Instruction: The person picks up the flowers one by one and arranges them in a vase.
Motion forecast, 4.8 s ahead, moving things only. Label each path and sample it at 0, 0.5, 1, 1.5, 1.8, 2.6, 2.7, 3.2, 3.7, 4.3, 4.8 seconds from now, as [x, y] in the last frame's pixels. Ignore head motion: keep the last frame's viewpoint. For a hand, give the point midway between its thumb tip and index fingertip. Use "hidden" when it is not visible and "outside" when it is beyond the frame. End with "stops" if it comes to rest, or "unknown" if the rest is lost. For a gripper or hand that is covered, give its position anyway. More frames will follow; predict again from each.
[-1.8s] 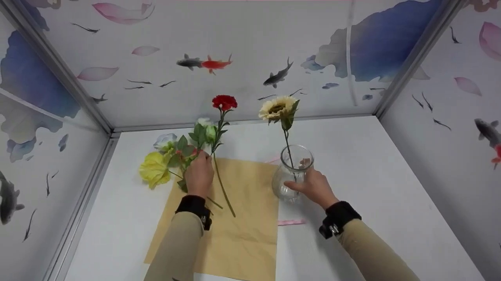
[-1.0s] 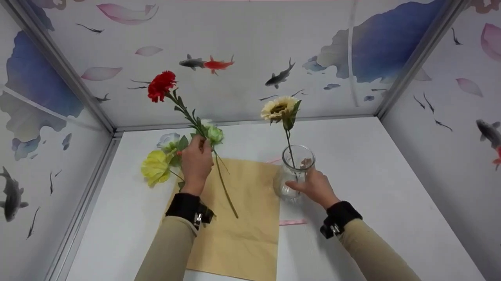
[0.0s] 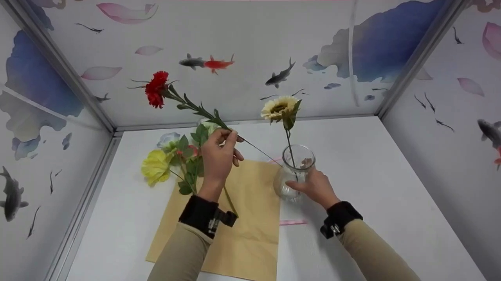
red carnation: [200, 111] [200, 111] [208, 111] [226, 115] [234, 119] [245, 124] [246, 125] [254, 127] [255, 130] [264, 137] [264, 145]
left hand: [241, 136] [246, 133] [250, 135] [262, 140] [268, 145] [277, 151] [279, 152] [285, 156] [286, 155] [284, 158] [270, 167]

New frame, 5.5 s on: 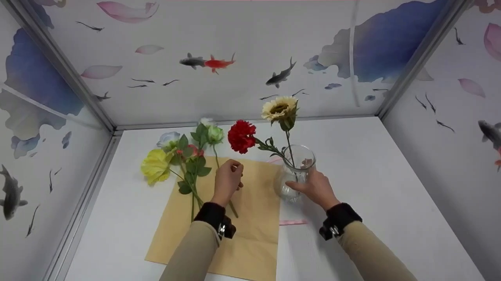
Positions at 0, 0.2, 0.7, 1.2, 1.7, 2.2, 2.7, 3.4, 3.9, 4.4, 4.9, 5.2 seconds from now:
light green rose: [218, 162] [218, 162] [218, 162] [218, 162] [217, 162] [215, 162] [215, 158] [216, 155] [217, 155] [217, 149] [217, 146] [215, 146]
left hand: [246, 167] [237, 165] [227, 164] [230, 167] [232, 171] [228, 169] [224, 164] [223, 160] stops

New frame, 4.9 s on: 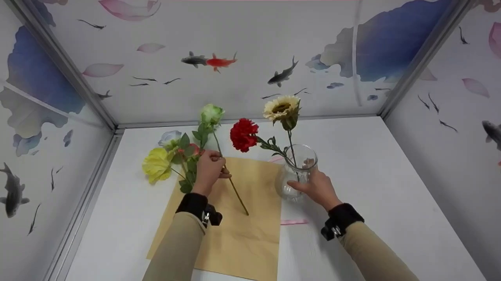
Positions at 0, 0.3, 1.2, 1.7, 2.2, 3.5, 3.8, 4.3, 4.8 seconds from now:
light green rose: [218, 145] [217, 145] [222, 144] [223, 145] [216, 140] [223, 127] [233, 122] [256, 121] [262, 122]
left hand: [227, 158] [227, 158] [238, 157] [243, 158] [237, 148] [243, 133] [251, 131] [270, 133] [276, 132]

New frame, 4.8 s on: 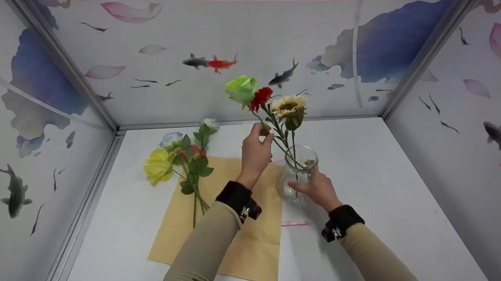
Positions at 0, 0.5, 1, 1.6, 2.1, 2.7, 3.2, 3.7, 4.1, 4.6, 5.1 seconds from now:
light green rose: [262, 123] [266, 127] [274, 137] [278, 137] [278, 141] stops
left hand: [276, 134] [281, 138] [288, 150] [290, 153] [280, 158] [243, 158] [222, 161] [211, 169] [212, 173] [211, 175] [206, 175]

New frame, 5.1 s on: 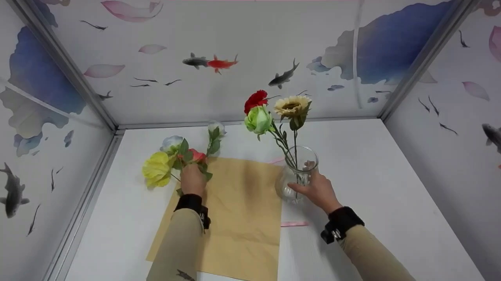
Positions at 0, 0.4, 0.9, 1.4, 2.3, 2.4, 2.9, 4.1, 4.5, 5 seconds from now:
pale blue rose with leafy stem: [208, 154] [215, 156] [213, 153] [208, 140] [205, 121] [203, 120] [190, 111] [176, 115] [176, 117] [184, 117]
left hand: [205, 175] [207, 177] [207, 176] [205, 164] [207, 148] [206, 146] [201, 142] [203, 137] [208, 136] [222, 136]

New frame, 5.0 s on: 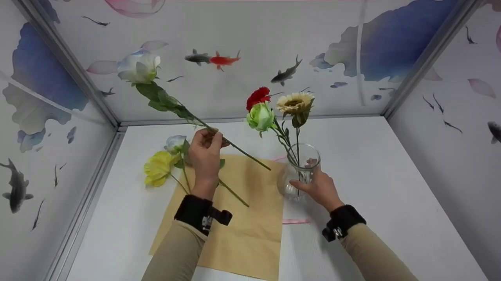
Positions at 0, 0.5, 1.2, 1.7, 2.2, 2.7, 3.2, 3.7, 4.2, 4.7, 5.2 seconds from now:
pale blue rose with leafy stem: [186, 113] [190, 119] [203, 124] [212, 121] [231, 121] [248, 125] [258, 127] [268, 134] [276, 132] [284, 122] [292, 116]
left hand: [224, 133] [232, 135] [243, 138] [251, 136] [263, 137] [279, 142] [284, 144] [290, 149] [293, 152] [295, 145] [299, 144]

